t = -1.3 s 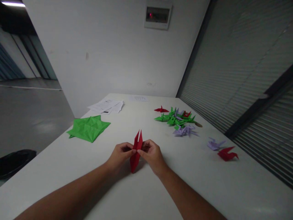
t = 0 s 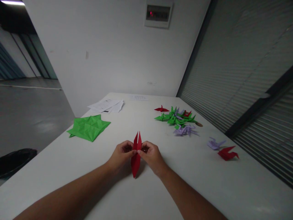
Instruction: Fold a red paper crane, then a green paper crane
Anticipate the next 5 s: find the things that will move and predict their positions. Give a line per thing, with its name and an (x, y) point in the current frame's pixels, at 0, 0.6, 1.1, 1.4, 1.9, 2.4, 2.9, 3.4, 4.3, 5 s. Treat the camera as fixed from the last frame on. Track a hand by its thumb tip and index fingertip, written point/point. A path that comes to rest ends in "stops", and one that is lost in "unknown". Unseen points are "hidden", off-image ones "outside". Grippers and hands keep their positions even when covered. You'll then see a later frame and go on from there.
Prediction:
red paper crane: (136, 155) (138, 154) (137, 156) (137, 157) (137, 160) (136, 164) (135, 170) (136, 166) (136, 159) (139, 154)
left hand: (138, 151)/(135, 149) (138, 150)/(137, 151) (138, 150)/(134, 150) (137, 150)/(132, 146) (137, 150)/(132, 143) (138, 149)/(135, 151) (137, 147)/(136, 152) (139, 152)/(137, 150) (139, 153)/(135, 146) (137, 155)/(139, 147)
right hand: (137, 150)/(140, 150) (138, 150)/(140, 153) (137, 151)/(140, 150) (137, 151)/(141, 150) (136, 150)/(140, 146) (136, 151)/(138, 153) (135, 153)/(138, 157) (137, 150)/(141, 154) (137, 149)/(140, 153) (140, 146)/(143, 149)

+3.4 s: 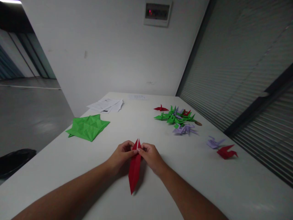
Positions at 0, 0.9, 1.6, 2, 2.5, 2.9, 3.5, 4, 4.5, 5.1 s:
red paper crane: (135, 166) (135, 158) (138, 154) (139, 153) (139, 153) (136, 153) (135, 154) (136, 153) (136, 150) (134, 152)
left hand: (138, 151)/(136, 150) (138, 152)/(134, 146) (136, 155)/(138, 147) (137, 162)/(140, 146) (137, 162)/(140, 147) (137, 153)/(137, 149) (136, 149)/(131, 145) (136, 148)/(134, 148) (136, 148)/(139, 147) (135, 150)/(133, 144)
right hand: (136, 149)/(140, 154) (136, 149)/(139, 152) (139, 145)/(142, 148) (140, 144)/(143, 147) (141, 144)/(143, 148) (138, 147)/(141, 150) (136, 151)/(138, 152) (136, 150)/(140, 151) (136, 154)/(137, 151) (139, 152)/(139, 153)

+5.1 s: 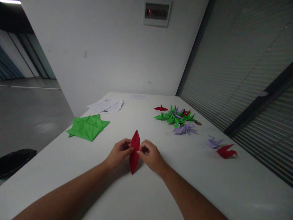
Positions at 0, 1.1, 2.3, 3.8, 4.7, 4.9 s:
red paper crane: (135, 152) (137, 143) stops
right hand: (139, 152)/(139, 152) (139, 148)/(139, 150) (137, 149)/(142, 144) (137, 149)/(136, 148) (138, 148)/(142, 146) (138, 148)/(143, 145)

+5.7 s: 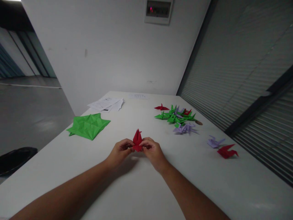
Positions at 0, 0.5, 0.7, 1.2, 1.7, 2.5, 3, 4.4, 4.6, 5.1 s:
red paper crane: (138, 143) (137, 146) (137, 147) (137, 147) (138, 145) (135, 146) (136, 147) (136, 149) (137, 149) (136, 155)
right hand: (141, 148)/(139, 147) (140, 147)/(139, 148) (139, 149)/(140, 148) (139, 149)/(144, 143) (139, 148)/(143, 143) (139, 150)/(140, 144) (139, 149)/(142, 143) (138, 150)/(140, 144) (138, 150)/(140, 144) (137, 154)/(138, 149)

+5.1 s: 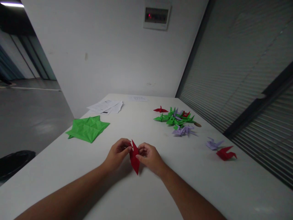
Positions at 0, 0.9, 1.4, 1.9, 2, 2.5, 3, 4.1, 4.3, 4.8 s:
red paper crane: (135, 157) (135, 159) (135, 156) (135, 150) (135, 150) (135, 151) (136, 150) (137, 151) (137, 151) (135, 149)
left hand: (132, 147)/(130, 145) (130, 145)/(127, 144) (134, 150)/(130, 142) (135, 152)/(132, 146) (134, 152)/(131, 146) (135, 150)/(135, 149) (135, 150)/(134, 150) (136, 152)/(133, 154) (136, 151)/(134, 152) (136, 149)/(137, 148)
right hand: (136, 157)/(137, 151) (135, 158)/(136, 153) (136, 155)/(138, 150) (136, 153)/(139, 148) (136, 153)/(137, 150) (137, 152)/(138, 155) (138, 151)/(139, 154) (139, 149)/(138, 150) (139, 149)/(138, 150) (136, 154)/(138, 152)

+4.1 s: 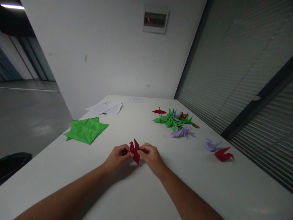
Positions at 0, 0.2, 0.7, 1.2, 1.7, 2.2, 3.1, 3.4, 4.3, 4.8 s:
left hand: (135, 154)/(132, 155) (134, 153)/(132, 154) (134, 151)/(136, 150) (137, 159)/(139, 146) (135, 160)/(136, 150) (133, 159)/(134, 150) (130, 148)/(129, 147) (131, 149)/(130, 149) (134, 152)/(132, 152) (135, 153)/(134, 147)
right hand: (137, 151)/(137, 152) (137, 151)/(137, 152) (134, 156)/(136, 154) (132, 159)/(138, 151) (136, 160)/(139, 149) (140, 156)/(139, 148) (138, 150)/(138, 146) (137, 151)/(137, 147) (137, 152)/(137, 147) (138, 153)/(136, 151)

